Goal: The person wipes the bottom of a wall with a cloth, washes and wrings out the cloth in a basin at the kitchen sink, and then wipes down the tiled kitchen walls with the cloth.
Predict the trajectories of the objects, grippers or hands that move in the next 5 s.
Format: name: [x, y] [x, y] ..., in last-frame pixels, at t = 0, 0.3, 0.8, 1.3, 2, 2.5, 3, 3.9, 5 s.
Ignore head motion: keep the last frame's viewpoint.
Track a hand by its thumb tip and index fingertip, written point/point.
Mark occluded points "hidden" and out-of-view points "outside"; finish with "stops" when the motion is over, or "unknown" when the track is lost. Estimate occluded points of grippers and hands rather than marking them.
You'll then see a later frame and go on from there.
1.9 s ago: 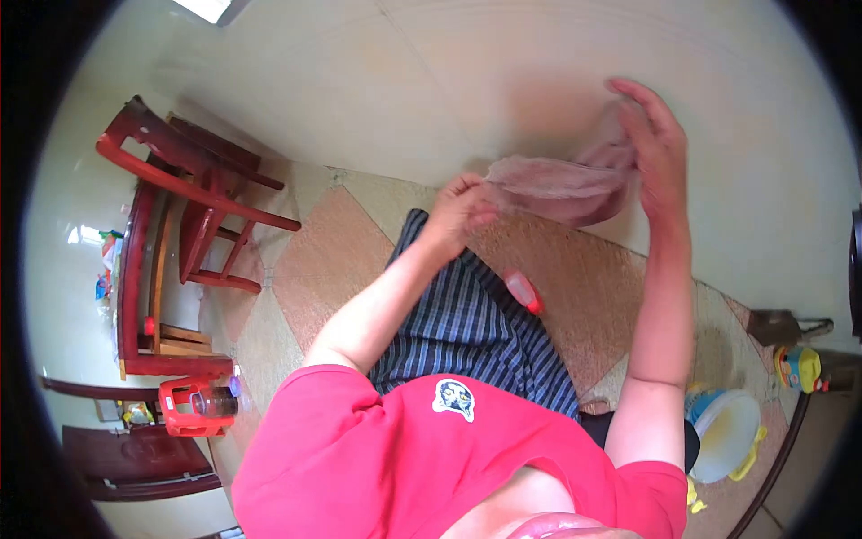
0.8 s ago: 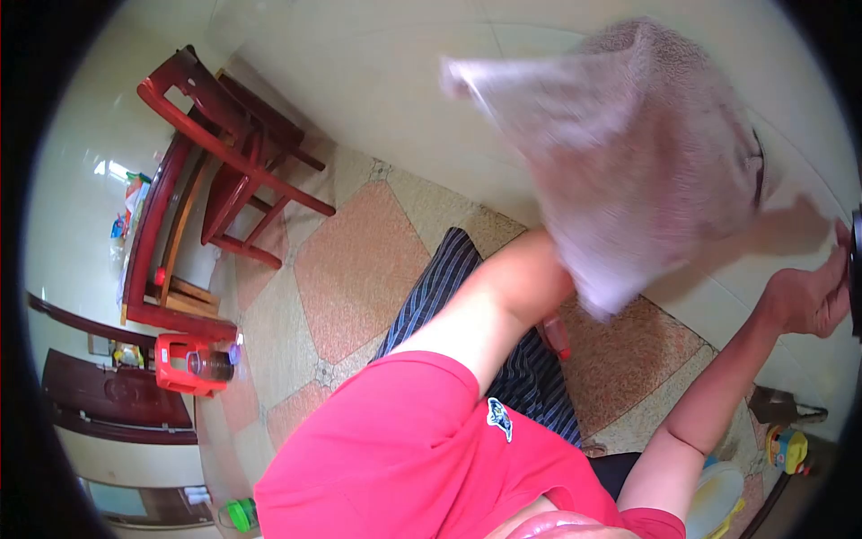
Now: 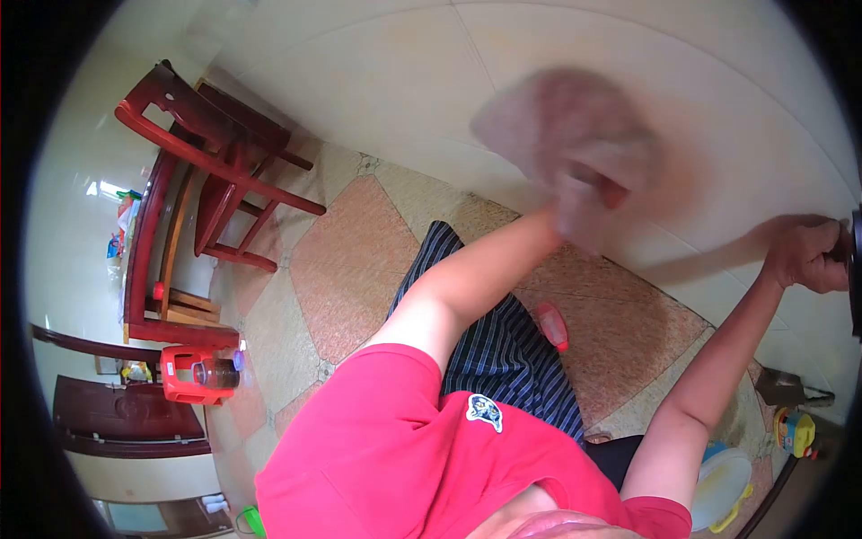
grey-pink cloth: [568, 141] [573, 135] [517, 142] [476, 54] [561, 81] [523, 111] [551, 143] [669, 157] [519, 168]
left hand: [601, 137]/[590, 116] [574, 113]/[561, 95] [544, 120]/[529, 98] [554, 75]/[542, 41] [596, 114]/[585, 71] [542, 109]/[518, 66] [585, 150]/[572, 103] [584, 144]/[556, 109] [518, 156]/[512, 148]
right hand: [838, 224]/[848, 227] [840, 223]/[846, 224] [831, 231]/[835, 212] [837, 238]/[837, 231] [836, 232]/[837, 219] [836, 233]/[836, 216] [840, 236]/[841, 228] [839, 236]/[839, 233] [838, 229]/[842, 220]

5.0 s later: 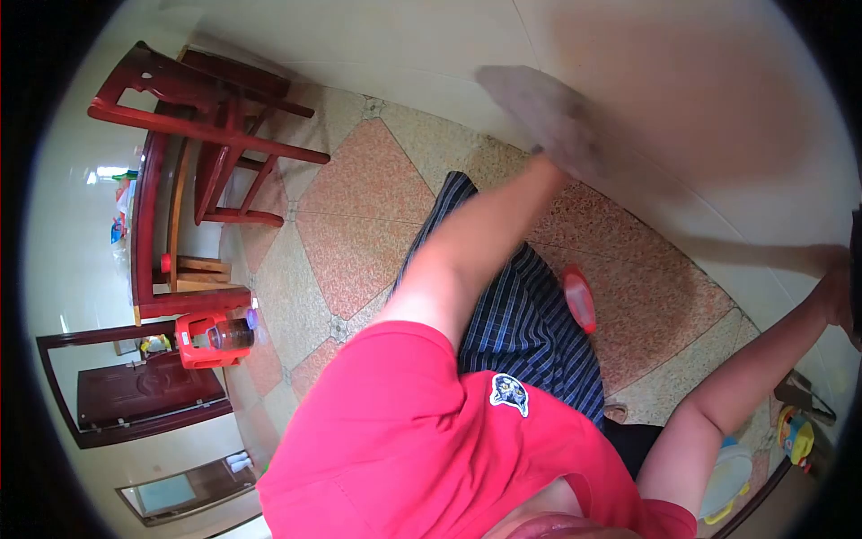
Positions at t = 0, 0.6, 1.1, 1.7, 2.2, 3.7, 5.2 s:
grey-pink cloth: [545, 115] [507, 106] [476, 102] [444, 48] [639, 194] [496, 117] [516, 150]

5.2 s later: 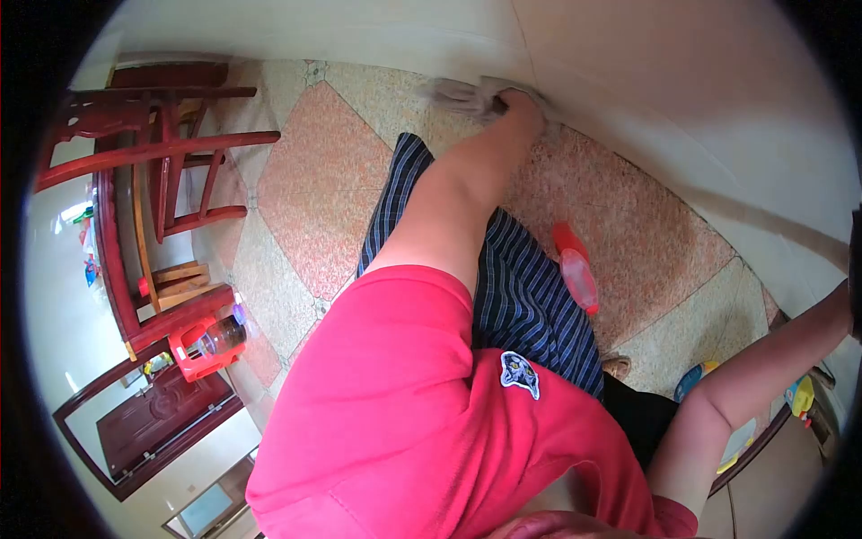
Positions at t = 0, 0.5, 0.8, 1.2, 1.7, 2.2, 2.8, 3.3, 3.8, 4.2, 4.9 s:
grey-pink cloth: [482, 94] [523, 97] [420, 73] [446, 85] [441, 83] [384, 52] [398, 49] [584, 112] [672, 171] [635, 218] [641, 190]
left hand: [531, 123]/[520, 98] [497, 95]/[492, 81] [443, 87]/[432, 73] [461, 89]/[454, 83] [447, 91]/[443, 85] [382, 35]/[390, 27] [416, 37]/[420, 29] [593, 136]/[591, 125] [679, 167]/[683, 154] [616, 239]/[636, 215] [573, 293]/[605, 272]

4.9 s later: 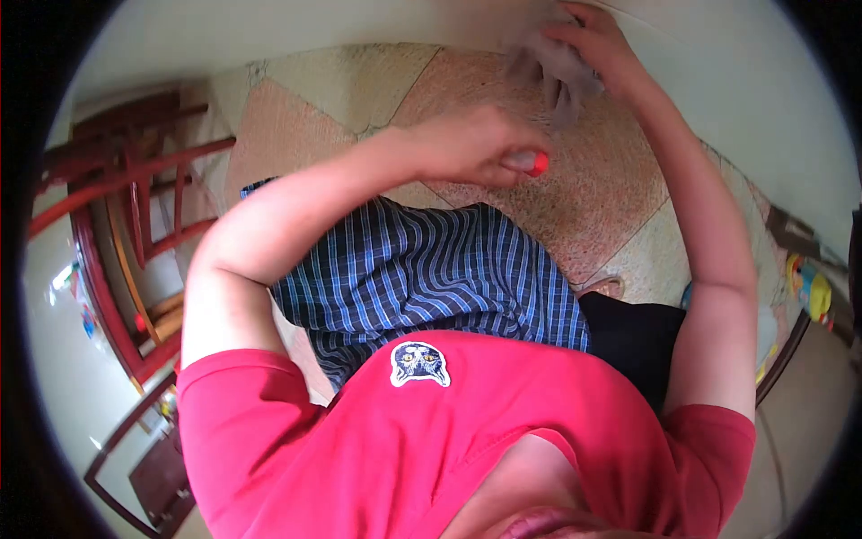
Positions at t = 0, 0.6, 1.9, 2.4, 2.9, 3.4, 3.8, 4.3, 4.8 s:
grey-pink cloth: [555, 65] [485, 10] [597, 105] [528, 109] [452, 59] [528, 77] [668, 150] [576, 94] [755, 170]
red spray bottle: [525, 162] [439, 154] [467, 162] [476, 167] [471, 160] [463, 163] [479, 141] [489, 141] [488, 156]
left hand: [508, 179]/[539, 151] [431, 159]/[436, 130] [466, 168]/[456, 149] [474, 172]/[464, 148] [467, 163]/[462, 142] [463, 164]/[456, 150] [473, 146]/[466, 128] [488, 137]/[482, 121] [488, 156]/[482, 141]
right hand: [545, 28]/[537, 14] [407, 40]/[394, 36] [612, 117]/[599, 115] [528, 69]/[514, 52] [400, 44]/[383, 39] [548, 94]/[529, 88] [691, 170]/[679, 150] [595, 118]/[601, 102] [783, 184]/[780, 169]

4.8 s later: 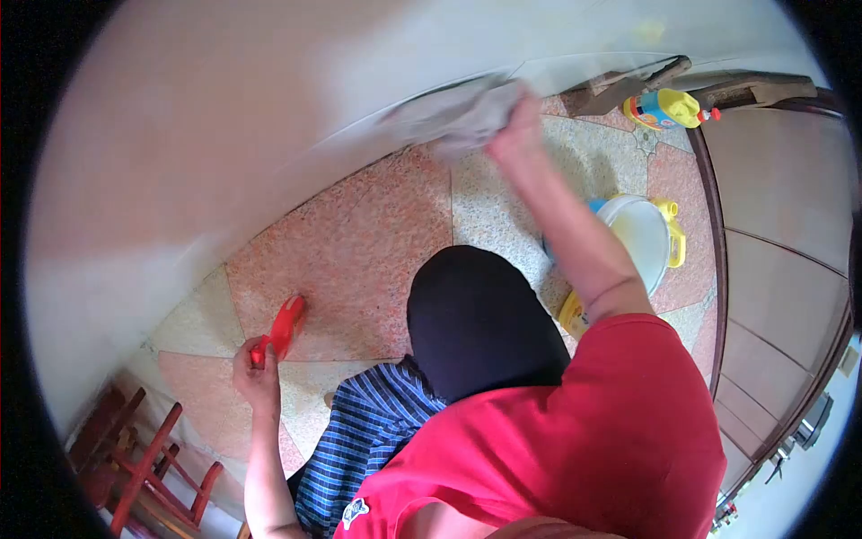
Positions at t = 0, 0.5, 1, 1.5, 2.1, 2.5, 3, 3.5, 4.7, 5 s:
grey-pink cloth: [455, 116] [456, 119] [424, 144] [431, 158] [418, 162] [406, 186] [455, 210] [641, 14] [546, 54] hidden
red spray bottle: [282, 330] [287, 307] [286, 306] [284, 299] [277, 306] [276, 329] [264, 328] [267, 327] [278, 337] [284, 339]
left hand: [268, 346]/[258, 339] [265, 315]/[252, 306] [262, 317]/[251, 312] [263, 314]/[253, 309] [262, 315]/[251, 311] [258, 328]/[248, 326] [267, 332]/[259, 326] [265, 326]/[257, 320] stops
right hand: [496, 86]/[484, 75] [513, 89]/[490, 80] [458, 109]/[439, 104] [444, 123]/[443, 113] [429, 121]/[426, 109] [405, 152]/[397, 150] [491, 181]/[472, 161] unknown

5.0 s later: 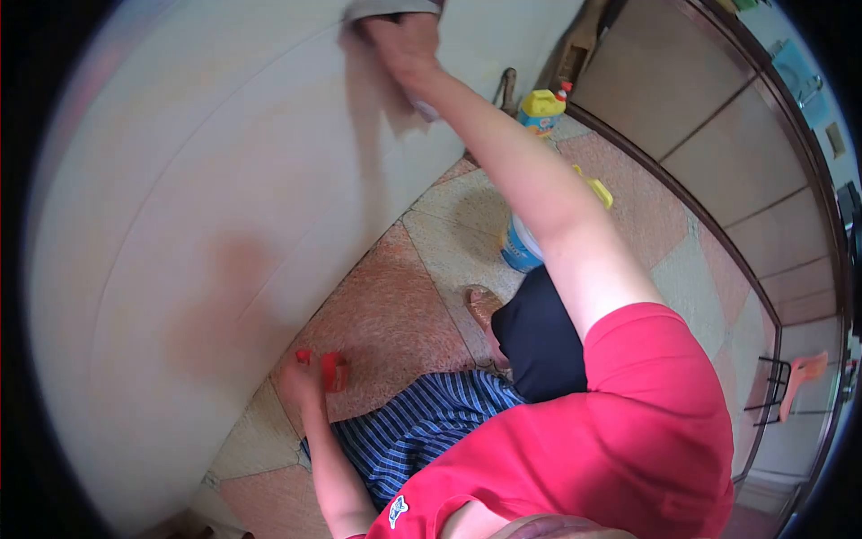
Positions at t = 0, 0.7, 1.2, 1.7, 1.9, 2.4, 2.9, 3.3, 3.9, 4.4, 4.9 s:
grey-pink cloth: [397, 16] [433, 71] [481, 32] outside outside outside outside [469, 84] [399, 212] [390, 114] [372, 188]
red spray bottle: [329, 369] [333, 365] [330, 368] [332, 365] [329, 367] [327, 365] [327, 357] [329, 359] [323, 353] stops
right hand: [376, 22]/[383, 20] [411, 75]/[411, 70] outside outside outside outside outside [502, 33]/[494, 44] [416, 173]/[410, 177] [382, 92]/[373, 92] [380, 167]/[377, 170]

